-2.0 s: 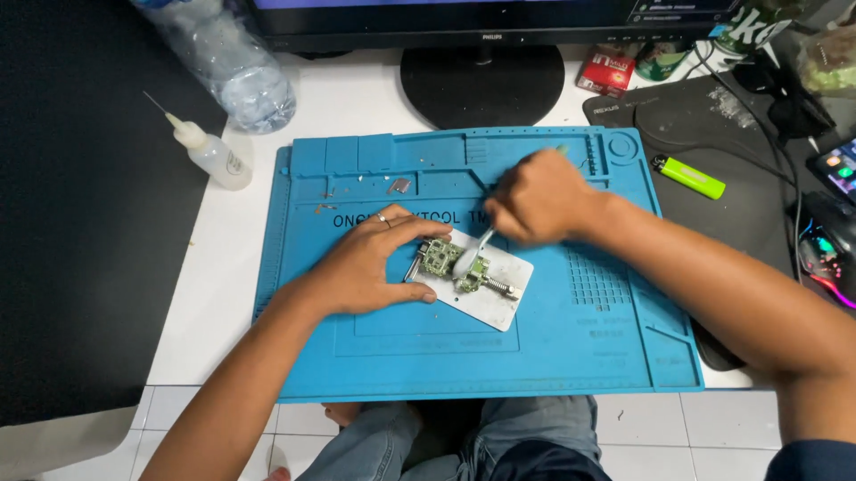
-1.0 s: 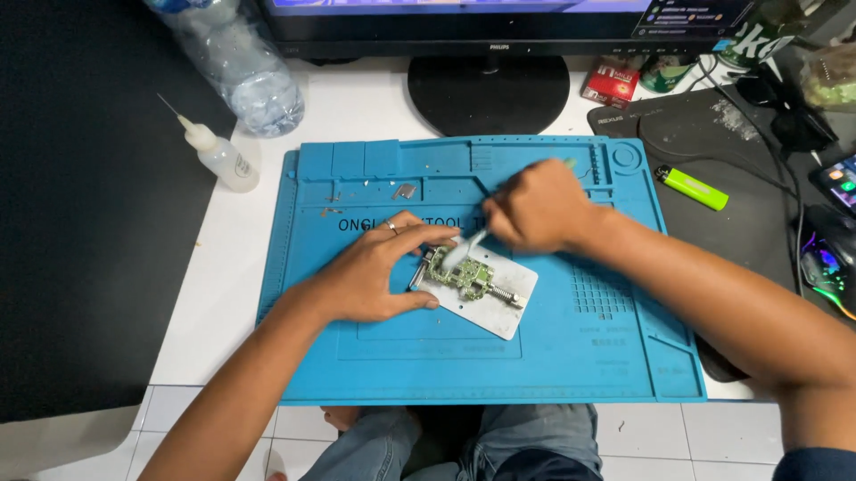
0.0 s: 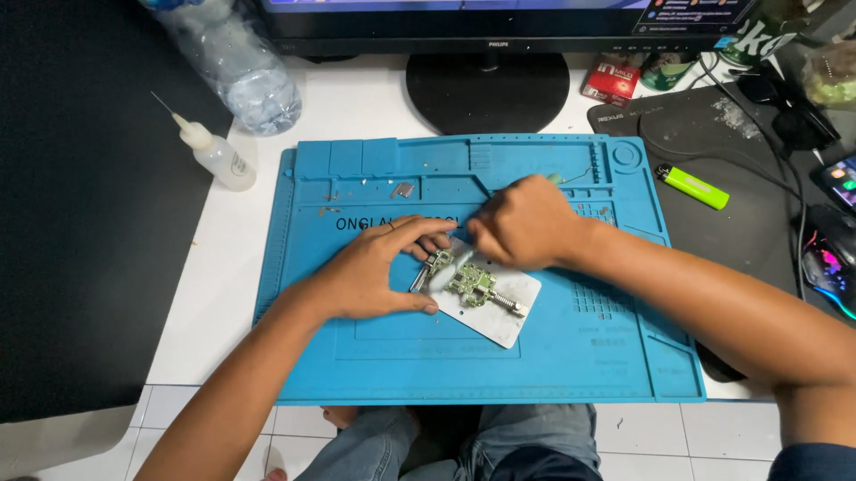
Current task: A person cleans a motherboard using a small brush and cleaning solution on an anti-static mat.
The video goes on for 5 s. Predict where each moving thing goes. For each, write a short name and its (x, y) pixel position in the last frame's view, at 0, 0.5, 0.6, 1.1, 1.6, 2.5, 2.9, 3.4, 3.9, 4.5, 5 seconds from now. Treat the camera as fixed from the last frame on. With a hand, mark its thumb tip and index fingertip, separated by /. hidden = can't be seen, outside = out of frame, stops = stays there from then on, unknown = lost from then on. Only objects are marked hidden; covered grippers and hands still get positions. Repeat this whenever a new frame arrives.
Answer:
pale green and white toothbrush: (461, 259) (461, 237) (461, 236) (460, 242) (467, 237) (458, 266) (463, 246) (466, 254) (467, 252) (466, 272) (486, 237)
left hand: (435, 315)/(451, 232) (432, 313)/(450, 230) (433, 314)/(451, 230) (434, 314)/(452, 232) (434, 313)/(448, 225) (431, 314)/(449, 226) (434, 313)/(450, 227) (433, 314)/(451, 228) (432, 312)/(450, 229) (432, 315)/(450, 232) (435, 308)/(455, 251)
right hand: (470, 231)/(508, 238) (472, 210)/(511, 216) (472, 212)/(510, 221) (471, 213)/(509, 222) (476, 221)/(493, 214) (466, 261)/(480, 245) (471, 242)/(484, 235) (478, 253)/(489, 247) (476, 251)/(487, 243) (479, 268)/(491, 261) (500, 226)/(508, 227)

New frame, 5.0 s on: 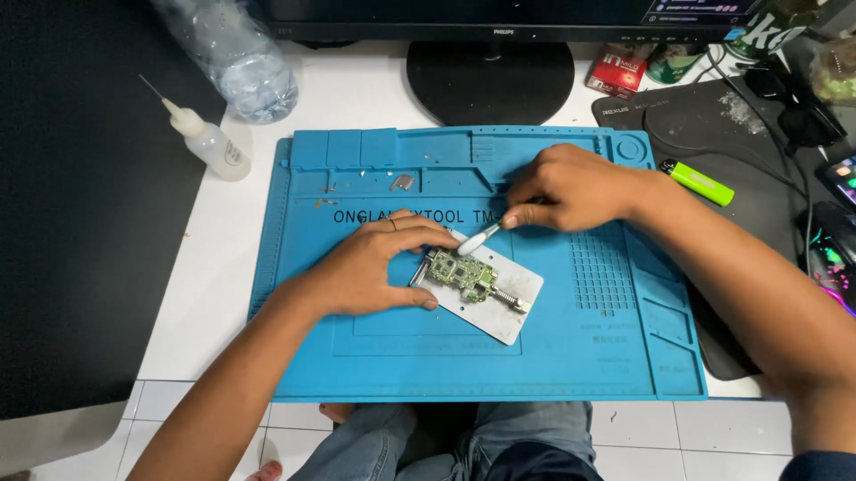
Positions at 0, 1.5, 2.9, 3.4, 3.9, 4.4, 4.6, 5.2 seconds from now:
pale green and white toothbrush: (488, 232) (495, 270) (500, 257) (495, 268) (497, 263) (486, 274) (479, 267) (473, 233)
left hand: (436, 305)/(457, 247) (442, 283)/(453, 266) (440, 285)/(452, 264) (441, 284)/(453, 261) (440, 283)/(454, 260) (438, 282)/(457, 248) (437, 286)/(459, 227) (446, 256)/(459, 240)
right hand: (502, 221)/(510, 222) (504, 260)/(516, 259) (514, 245)/(524, 248) (505, 256)/(512, 259) (509, 251)/(524, 255) (494, 266)/(508, 265) (489, 255)/(506, 258) (480, 250)/(490, 220)

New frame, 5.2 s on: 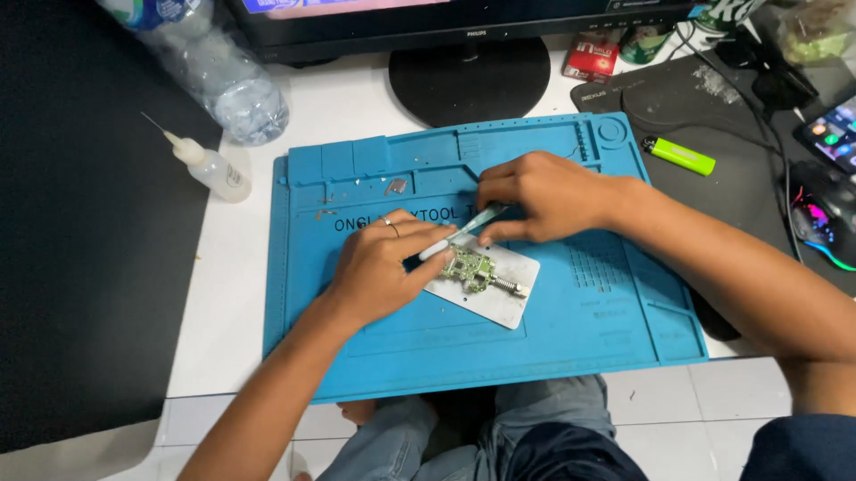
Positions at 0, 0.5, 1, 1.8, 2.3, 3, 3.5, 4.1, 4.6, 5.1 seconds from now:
pale green and white toothbrush: (468, 227) (478, 219) (470, 220) (482, 220) (480, 223) (486, 219) (487, 222) (501, 192) stops
needle-tip squeeze bottle: (214, 172) (214, 172) (214, 172) (214, 172) (214, 172) (363, 178) (391, 199) stops
left hand: (444, 252)/(455, 235) (456, 246)/(455, 247) (451, 169)/(453, 208) (315, 144)/(315, 137) (257, 166)/(151, 150) (347, 159)/(365, 147) (368, 178)/(406, 173) (370, 169)/(401, 170) stops
right hand: (476, 242)/(483, 213) (479, 229)/(500, 200) (467, 166)/(493, 187) (484, 165)/(507, 186) (477, 170)/(506, 187) (485, 164)/(511, 186) (479, 169)/(512, 182) (506, 130)/(530, 154) stops

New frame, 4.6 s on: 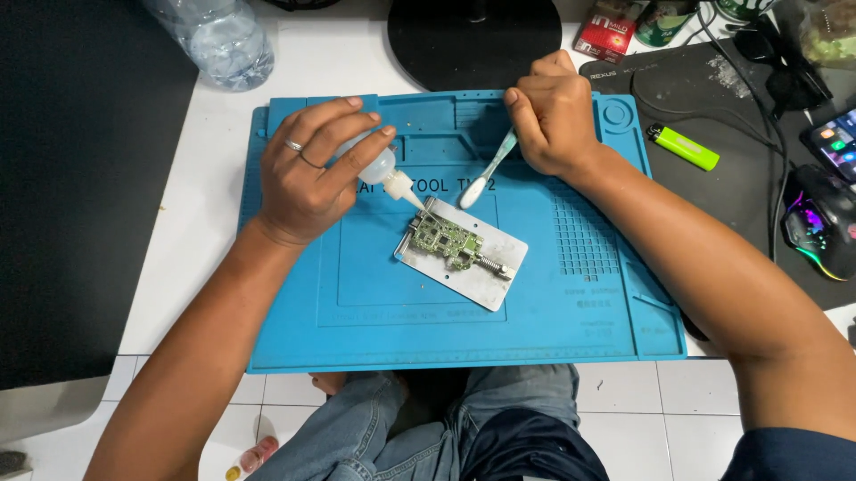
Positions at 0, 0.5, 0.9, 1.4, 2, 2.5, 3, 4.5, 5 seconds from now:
pale green and white toothbrush: (496, 160) (495, 161) (493, 166) (492, 167) (455, 208) (459, 179) (463, 191) (460, 175) (458, 182)
needle-tip squeeze bottle: (369, 158) (372, 159) (367, 156) (356, 157) (309, 118) (313, 119) (307, 116) (314, 120) (290, 107)
left hand: (352, 125)/(390, 130) (356, 124)/(390, 131) (351, 122)/(387, 127) (318, 132)/(376, 129) (328, 129)/(314, 96) (339, 132)/(315, 102) (337, 129)/(312, 104) (339, 137)/(319, 104) (319, 106)/(292, 90)
right hand: (511, 89)/(533, 125) (510, 91)/(530, 126) (505, 97)/(530, 131) (502, 101)/(528, 134) (457, 151)/(482, 164) (478, 128)/(500, 146) (474, 132)/(503, 154) (480, 123)/(501, 145) (475, 124)/(505, 151)

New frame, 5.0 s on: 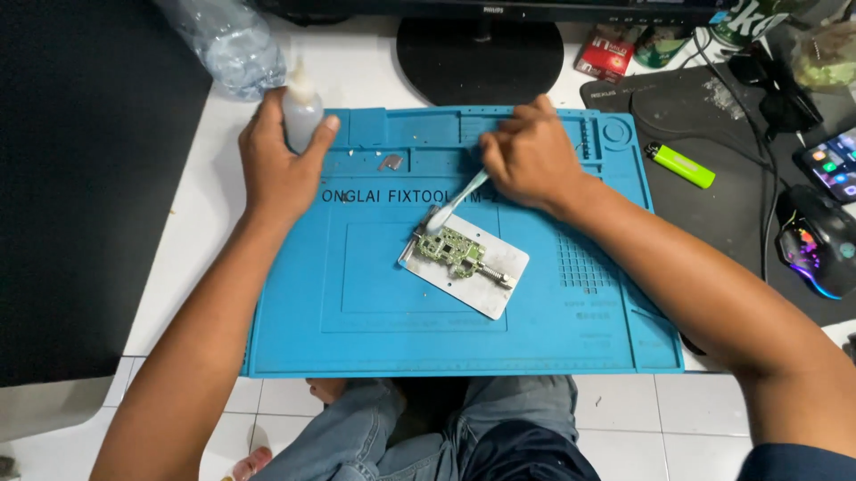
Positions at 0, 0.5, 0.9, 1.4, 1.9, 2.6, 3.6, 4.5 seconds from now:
pale green and white toothbrush: (464, 194) (452, 220) (465, 193) (453, 217) (475, 201) (472, 220) (476, 204) (483, 207)
needle-tip squeeze bottle: (304, 118) (207, 111) (211, 115) stops
left hand: (332, 118)/(306, 102) (232, 103)/(196, 90) (246, 108)/(197, 96) (225, 91)/(134, 65) (338, 137)/(329, 116) (458, 121)/(444, 130) (452, 135)/(438, 139) (457, 148)/(459, 150)
right hand: (482, 138)/(510, 165) (466, 167)/(495, 191) (482, 140)/(507, 160) (466, 165)/(491, 190) (478, 156)/(504, 168) (471, 172)/(496, 182) (477, 157)/(501, 166) (481, 159)/(504, 168)

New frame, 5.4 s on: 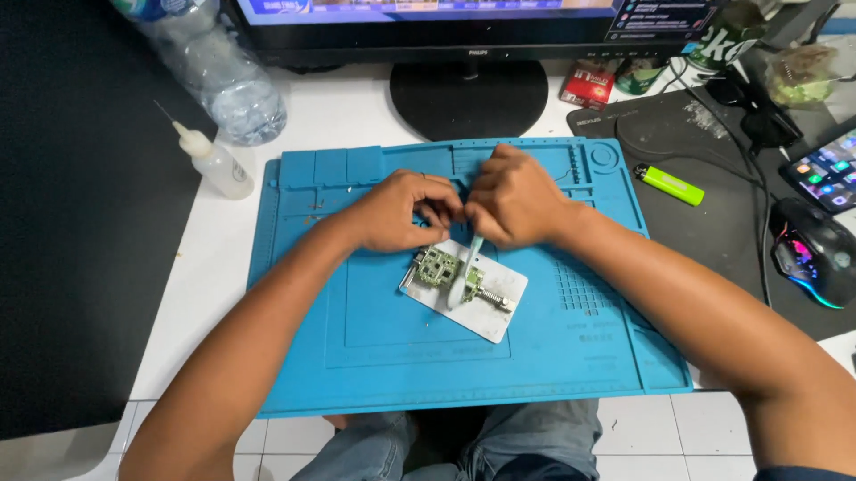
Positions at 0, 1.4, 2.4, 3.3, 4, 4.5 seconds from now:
pale green and white toothbrush: (472, 255) (474, 233) (484, 259) (488, 249) (474, 255) (465, 231)
right hand: (462, 214)/(490, 217) (476, 187)/(501, 195) (471, 213)/(498, 218) (479, 204)/(504, 209) (468, 210)/(494, 216) (474, 185)/(497, 195)

